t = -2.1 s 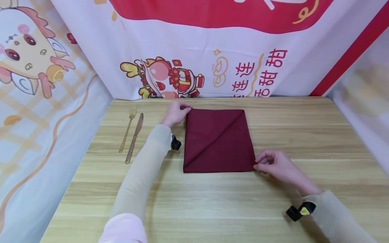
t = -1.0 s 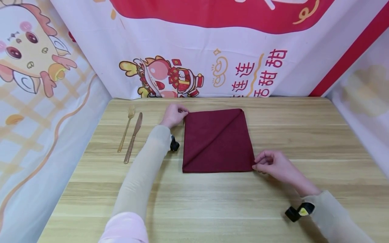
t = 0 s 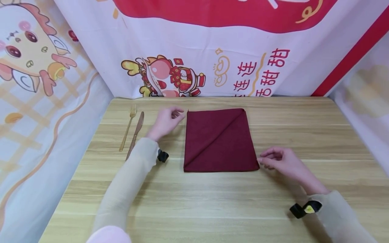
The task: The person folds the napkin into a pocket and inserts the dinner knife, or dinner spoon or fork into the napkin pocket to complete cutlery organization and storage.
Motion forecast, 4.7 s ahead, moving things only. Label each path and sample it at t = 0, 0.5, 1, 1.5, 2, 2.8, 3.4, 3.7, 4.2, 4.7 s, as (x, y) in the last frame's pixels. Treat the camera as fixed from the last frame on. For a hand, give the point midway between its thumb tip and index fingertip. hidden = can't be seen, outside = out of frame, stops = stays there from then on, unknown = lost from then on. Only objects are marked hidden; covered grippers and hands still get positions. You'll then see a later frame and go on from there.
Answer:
left hand: (182, 113) (182, 127) (179, 141) (181, 151) (182, 168) (182, 169) (180, 170) stops
right hand: (256, 157) (257, 156) (256, 148) (253, 124) (245, 113) (239, 109) stops

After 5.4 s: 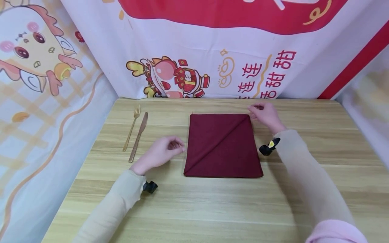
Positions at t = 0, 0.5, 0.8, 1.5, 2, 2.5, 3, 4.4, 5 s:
left hand: (182, 148) (180, 133) (182, 124) (187, 111) (187, 109) (190, 115) (192, 117) (191, 116) (190, 114)
right hand: (245, 107) (227, 123) (212, 141) (185, 169) (183, 172) (185, 172) (185, 171) (188, 165) (188, 157)

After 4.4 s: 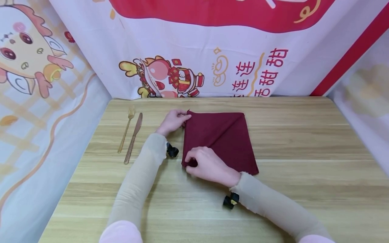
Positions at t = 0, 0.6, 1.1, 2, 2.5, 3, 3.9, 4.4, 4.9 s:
burgundy cloth napkin: (218, 142) (216, 138) (216, 135) (204, 127) (186, 127) (150, 129) (199, 145) (204, 145) (211, 146)
left hand: (186, 115) (185, 113) (184, 110) (177, 93) (164, 87) (134, 69) (192, 101) (200, 103) (211, 110)
right hand: (183, 165) (183, 156) (193, 154) (203, 160) (187, 162) (174, 172) (227, 166) (237, 166) (244, 170)

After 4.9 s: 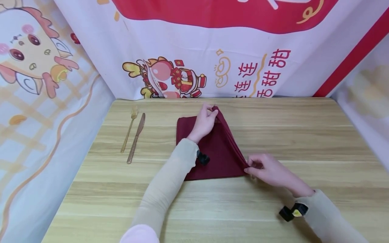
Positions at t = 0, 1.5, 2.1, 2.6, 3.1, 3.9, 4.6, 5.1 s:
burgundy cloth napkin: (212, 146) (222, 145) stops
left hand: (213, 111) (207, 104) (188, 107) (193, 118) (192, 117) (194, 131) (193, 173) (192, 177)
right hand: (245, 171) (254, 146) (240, 111) (238, 117) (239, 117) (242, 132) (253, 160) (255, 165)

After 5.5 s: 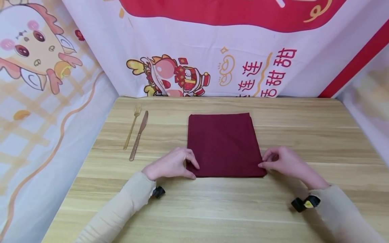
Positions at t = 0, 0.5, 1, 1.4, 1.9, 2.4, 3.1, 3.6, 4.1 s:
left hand: (195, 173) (194, 131) (189, 113) (194, 115) (193, 117) (189, 119) (185, 129) (186, 140) (187, 152)
right hand: (258, 163) (257, 164) (258, 172) (258, 173) (258, 173) (262, 164) (265, 140) (262, 128) (256, 118)

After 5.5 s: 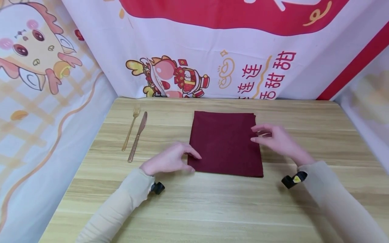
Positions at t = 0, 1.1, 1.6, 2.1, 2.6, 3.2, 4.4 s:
left hand: (195, 164) (193, 165) (193, 160) (194, 154) (193, 151) (195, 157) (190, 150)
right hand: (248, 134) (246, 167) (244, 168) (242, 170) (245, 164) (245, 160) (254, 158)

